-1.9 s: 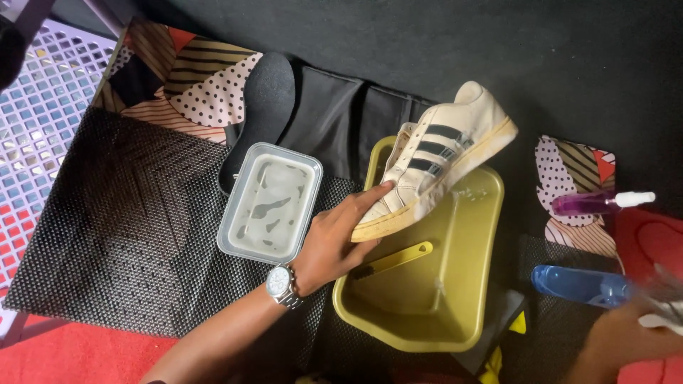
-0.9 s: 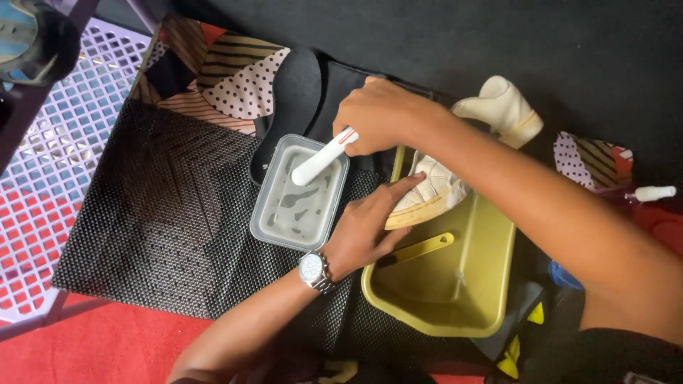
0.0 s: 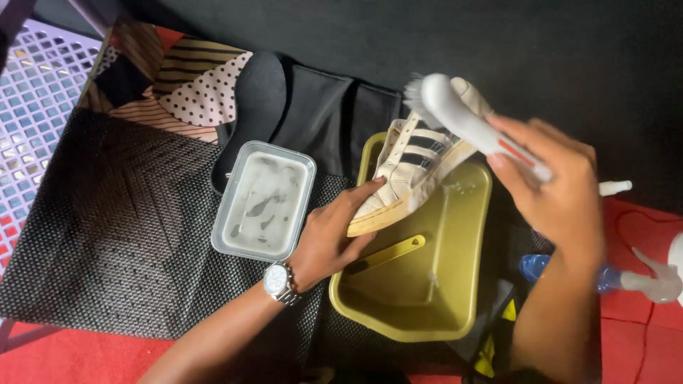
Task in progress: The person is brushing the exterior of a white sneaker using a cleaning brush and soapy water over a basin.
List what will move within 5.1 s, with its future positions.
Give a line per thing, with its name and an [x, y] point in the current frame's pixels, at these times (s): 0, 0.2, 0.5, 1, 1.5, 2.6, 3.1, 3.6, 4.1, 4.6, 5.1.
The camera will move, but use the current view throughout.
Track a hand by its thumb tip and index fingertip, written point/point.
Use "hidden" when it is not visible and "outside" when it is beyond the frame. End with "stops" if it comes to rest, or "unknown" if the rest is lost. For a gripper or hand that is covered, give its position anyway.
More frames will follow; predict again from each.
white sneaker with black stripes: [422, 160] [427, 157] [430, 157] [434, 161] [436, 161] [450, 167] [450, 171] [448, 179] stops
white cleaning brush: [475, 128] [480, 160] [491, 161] [490, 182] [474, 201] [478, 208] [463, 234] [453, 246] [447, 256] [434, 269] [424, 258]
left hand: [375, 227]/[374, 187] [374, 227]/[376, 184] [378, 227]/[380, 186] [349, 238]/[387, 194] [363, 231]/[389, 196] [364, 220]/[403, 208] [377, 228]/[394, 212] [356, 226]/[396, 223] [358, 229]/[393, 223] [389, 226]/[401, 218] [376, 222]/[392, 226]
right hand: [490, 154]/[489, 120] [485, 177]/[487, 151] [500, 186]/[514, 165] [507, 202]/[517, 182] [494, 216]/[502, 198] [506, 221]/[512, 206] [493, 241]/[488, 230] [478, 268]/[476, 253] [473, 275]/[471, 253] [461, 290]/[453, 264] [454, 286]/[451, 255]

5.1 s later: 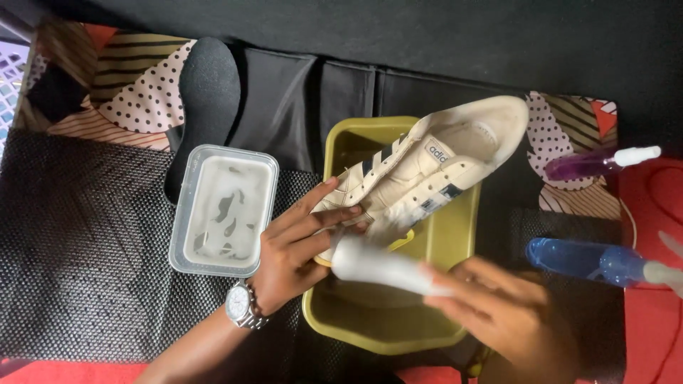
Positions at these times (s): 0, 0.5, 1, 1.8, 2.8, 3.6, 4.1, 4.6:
white sneaker with black stripes: [420, 176] [419, 171] [415, 178] [417, 180] [415, 168] [412, 165] [402, 157] [402, 154]
white cleaning brush: [395, 271] [431, 218] [471, 190] [487, 189] [501, 175] [492, 172] [474, 181] [455, 204]
left hand: [335, 233]/[353, 237] [312, 240]/[359, 224] [319, 237]/[361, 225] [336, 285]/[355, 224] [326, 248]/[351, 222] [326, 247]/[347, 217] [330, 246]/[336, 206] [330, 243]/[337, 206]
right hand: [433, 302]/[425, 268] [456, 251]/[461, 235] [483, 219]/[500, 196] [497, 213]/[513, 192] [512, 201]/[534, 179] [501, 198]/[519, 176] [488, 202]/[500, 182] [478, 222]/[485, 202]

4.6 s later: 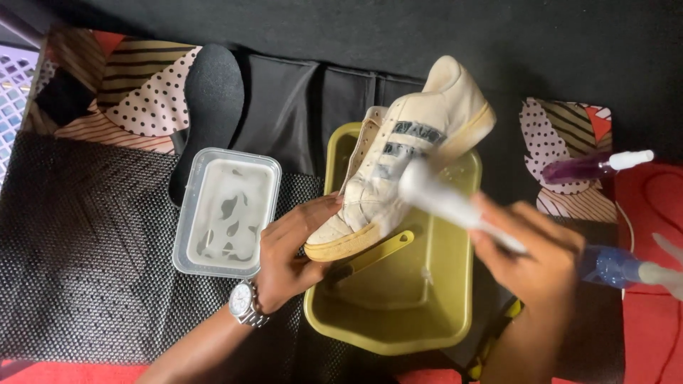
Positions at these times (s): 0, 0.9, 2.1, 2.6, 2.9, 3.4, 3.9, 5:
white cleaning brush: [454, 207] [428, 237] [444, 236] [466, 202] [465, 197] [451, 217] [468, 187] [481, 193]
right hand: [476, 224]/[482, 205] [447, 247]/[451, 226] [462, 247]/[465, 225] [478, 210]/[483, 194] [480, 213]/[488, 194] [465, 227]/[466, 202] [488, 212]/[492, 181] [501, 209]/[505, 193]

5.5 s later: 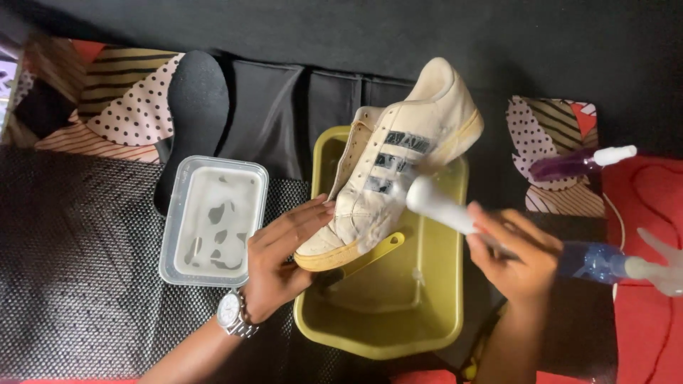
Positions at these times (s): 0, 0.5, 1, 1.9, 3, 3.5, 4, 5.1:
white cleaning brush: [454, 214] [470, 189] [463, 194] [455, 196] [473, 184] [446, 206] [453, 195] [436, 223]
left hand: [318, 246]/[331, 216] [327, 248]/[331, 216] [327, 248]/[332, 216] [324, 239]/[337, 218] [330, 250]/[331, 215] [325, 240]/[335, 217] stops
right hand: [472, 227]/[476, 209] [482, 210]/[494, 188] [478, 212]/[486, 191] [469, 217]/[478, 197] [484, 206]/[495, 190] [459, 224]/[468, 207] [467, 223]/[475, 200] [445, 237]/[447, 219]

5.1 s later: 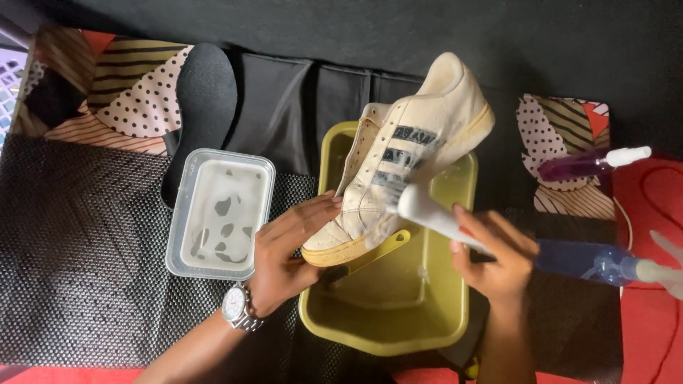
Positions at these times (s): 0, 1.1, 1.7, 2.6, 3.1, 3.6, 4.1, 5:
white cleaning brush: [443, 221] [467, 195] [448, 217] [450, 217] [464, 196] [448, 214] [480, 187] [455, 227]
left hand: [336, 234]/[343, 212] [338, 236]/[344, 213] [347, 251]/[339, 211] [340, 237]/[345, 214] [339, 237]/[345, 212] [335, 237]/[344, 213] [338, 245]/[339, 212] [333, 238]/[341, 215]
right hand: [451, 235]/[454, 217] [473, 215]/[481, 193] [467, 230]/[469, 208] [464, 231]/[469, 212] [474, 214]/[480, 192] [467, 230]/[471, 207] [495, 210]/[502, 186] [464, 239]/[469, 221]

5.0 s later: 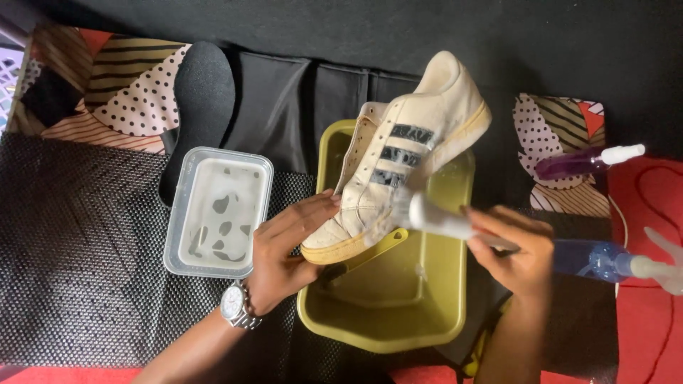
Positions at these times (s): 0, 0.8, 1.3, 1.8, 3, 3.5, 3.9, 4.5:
white cleaning brush: [452, 224] [460, 209] [467, 202] [484, 180] [499, 175] [474, 193] [467, 194] [458, 205]
left hand: [332, 235]/[339, 211] [325, 247]/[334, 206] [337, 246]/[335, 207] [329, 245]/[336, 207] [337, 246]/[335, 208] [330, 244]/[335, 207] [327, 243]/[335, 206] [321, 247]/[334, 206]
right hand: [462, 236]/[467, 218] [471, 225]/[479, 204] [479, 217]/[488, 198] [493, 201]/[505, 185] [509, 198]/[521, 183] [488, 213]/[495, 197] [479, 214]/[486, 200] [472, 220]/[478, 203]

